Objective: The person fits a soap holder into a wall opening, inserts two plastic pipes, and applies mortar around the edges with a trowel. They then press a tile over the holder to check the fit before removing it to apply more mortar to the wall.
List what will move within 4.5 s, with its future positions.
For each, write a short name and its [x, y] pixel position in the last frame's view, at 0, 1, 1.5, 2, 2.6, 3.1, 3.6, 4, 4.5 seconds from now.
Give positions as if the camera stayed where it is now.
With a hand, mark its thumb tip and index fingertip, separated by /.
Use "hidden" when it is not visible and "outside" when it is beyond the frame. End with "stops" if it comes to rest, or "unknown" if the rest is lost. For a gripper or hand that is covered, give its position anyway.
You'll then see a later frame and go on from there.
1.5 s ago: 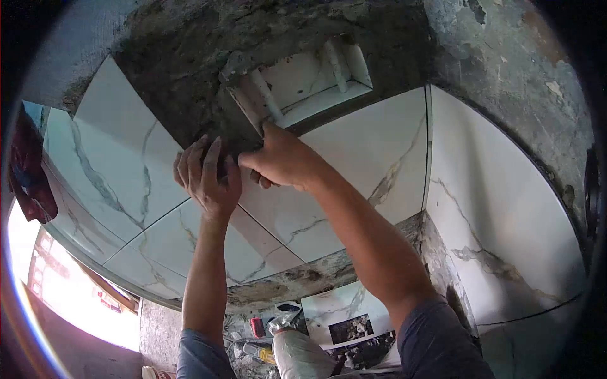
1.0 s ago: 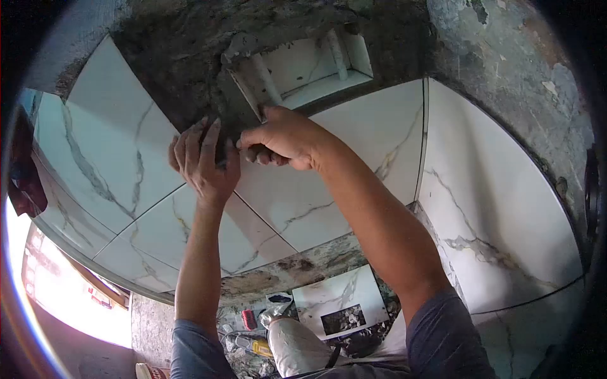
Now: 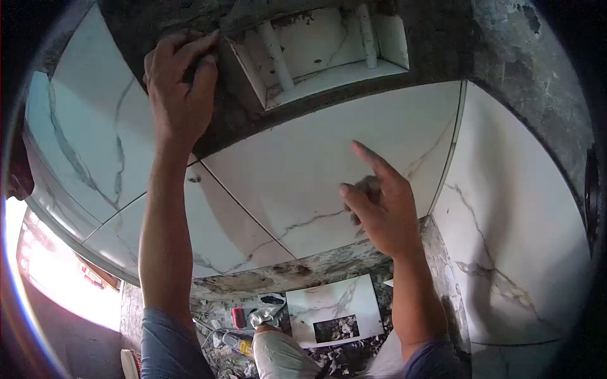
left hand: [207, 59]/[214, 36] [233, 57]/[210, 36] [229, 58]/[215, 29] [234, 58]/[218, 28] [221, 56]/[198, 39] [208, 282]/[205, 273] [281, 375]/[282, 364] outside outside
right hand: [345, 190]/[354, 149] [346, 166]/[355, 133] [262, 72]/[256, 51] [307, 78]/[300, 50] [419, 114]/[435, 89] [340, 338]/[344, 328] [324, 363]/[321, 359] [295, 369]/[287, 361] outside/[243, 375]

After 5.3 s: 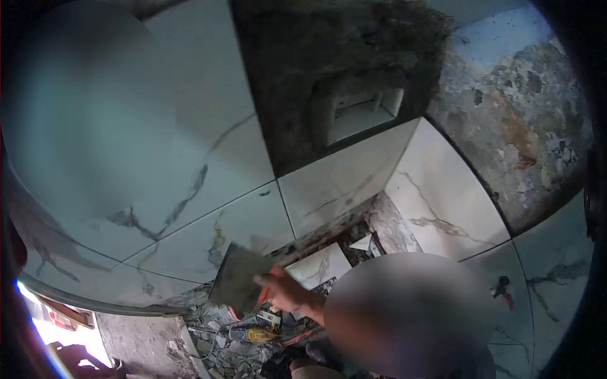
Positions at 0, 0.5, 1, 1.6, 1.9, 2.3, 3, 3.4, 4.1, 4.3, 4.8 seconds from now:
flat metal scraper trowel with orange grip: [240, 278] [413, 105] [391, 109] [345, 116] [328, 125] [311, 151] [377, 116] [398, 49] [416, 83] [415, 100] [338, 133]
left hand: [278, 360]/[272, 350] outside/[275, 368] outside outside outside outside outside outside outside outside outside
right hand: [260, 281]/[250, 274] [418, 111]/[414, 117] [397, 107]/[399, 101] [361, 110]/[367, 99] [351, 106]/[349, 112] [346, 121]/[332, 122] [426, 99]/[404, 90] [393, 43]/[408, 34] [426, 85]/[430, 67] [420, 107]/[425, 88] [373, 131]/[383, 96]

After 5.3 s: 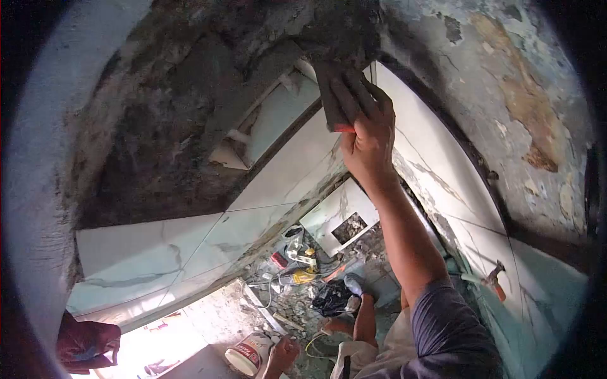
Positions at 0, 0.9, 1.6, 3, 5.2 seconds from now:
flat metal scraper trowel with orange grip: [338, 95] [380, 130] [391, 157] [331, 185] [365, 190]
left hand: [300, 347]/[292, 338] [314, 142]/[318, 109] [331, 104]/[322, 70] [252, 195]/[245, 167] [283, 247]/[278, 219]
right hand: [346, 117]/[337, 86] [383, 151]/[382, 127] [389, 169]/[388, 148] [333, 205]/[327, 189] [363, 212]/[371, 195]

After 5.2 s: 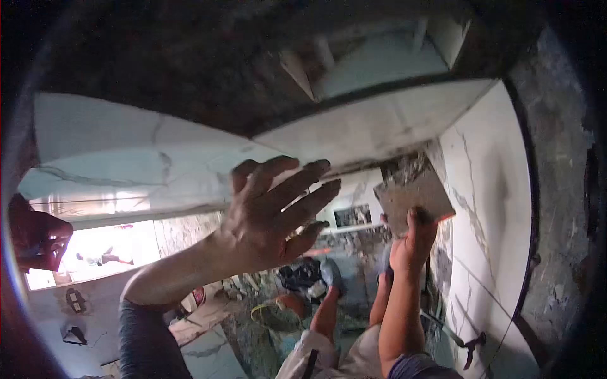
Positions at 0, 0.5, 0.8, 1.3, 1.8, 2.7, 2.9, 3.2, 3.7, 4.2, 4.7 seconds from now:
flat metal scraper trowel with orange grip: [414, 196] [356, 234] [343, 247] [381, 229] [480, 150] [329, 262] [315, 275] [281, 314] [302, 314] [275, 322] hidden
left hand: [312, 222]/[330, 183] [258, 207]/[306, 184] [247, 227]/[304, 206] [281, 260]/[281, 234] [284, 308]/[283, 297] [308, 309]/[301, 297] [302, 321]/[296, 312] [294, 343]/[291, 339] [313, 356]/[313, 355] [300, 344]/[298, 340] [263, 286]/[256, 276]
right hand: [401, 218]/[417, 205] [371, 237]/[366, 217] [357, 250]/[344, 231] [393, 241]/[396, 207] [454, 175]/[469, 153] [332, 262]/[334, 255] [315, 275]/[316, 269] [287, 315]/[279, 315] [310, 319]/[302, 318] [282, 333]/[274, 328] [306, 226]/[308, 215]

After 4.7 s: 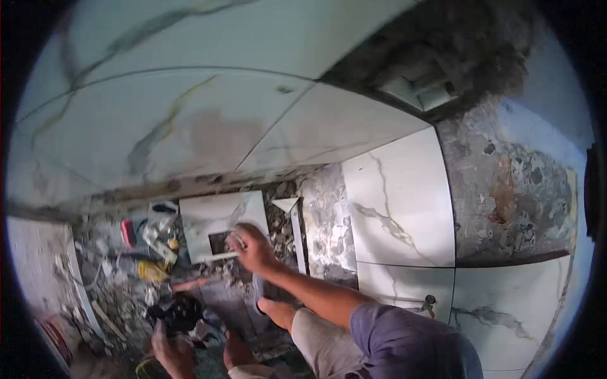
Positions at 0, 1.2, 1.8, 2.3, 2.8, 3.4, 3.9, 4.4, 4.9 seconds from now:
left hand: [176, 337]/[159, 322] [303, 78]/[312, 43] [433, 94]/[450, 59] [451, 112]/[467, 64] [454, 93]/[486, 41] [441, 78]/[484, 38] [431, 62]/[471, 26] [417, 52]/[459, 23] [402, 48]/[449, 31]
right hand: [231, 240]/[232, 226] [440, 127]/[443, 125] [460, 105]/[462, 105] [458, 93]/[465, 103] [466, 119]/[472, 114] [418, 108]/[455, 94] [465, 102]/[475, 111] [462, 99]/[474, 108] [450, 109]/[443, 96]

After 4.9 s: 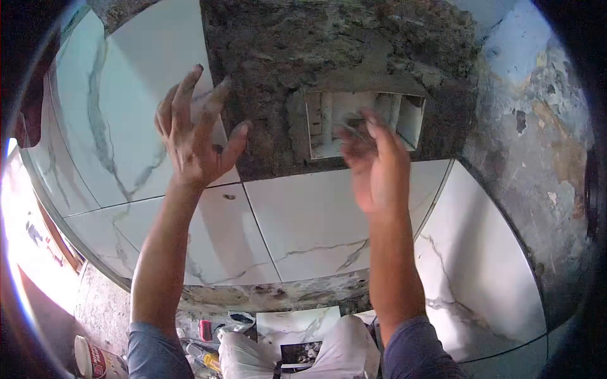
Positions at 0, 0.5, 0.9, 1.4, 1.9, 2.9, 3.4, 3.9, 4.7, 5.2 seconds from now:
left hand: [241, 120]/[226, 84] [239, 118]/[233, 97] [293, 110]/[296, 92] [312, 91]/[312, 79] [306, 90]/[314, 79] [291, 90]/[282, 67] [301, 88]/[280, 73] [303, 87]/[276, 72] [304, 90]/[284, 73] [308, 89]/[288, 74]
right hand: [373, 118]/[366, 113] [359, 95]/[353, 90] [358, 99]/[349, 89] [356, 105]/[349, 96] [356, 105]/[346, 94] [357, 93]/[345, 88] [353, 94]/[345, 89] [355, 91]/[345, 86] [310, 142]/[317, 144] [314, 129]/[318, 130]

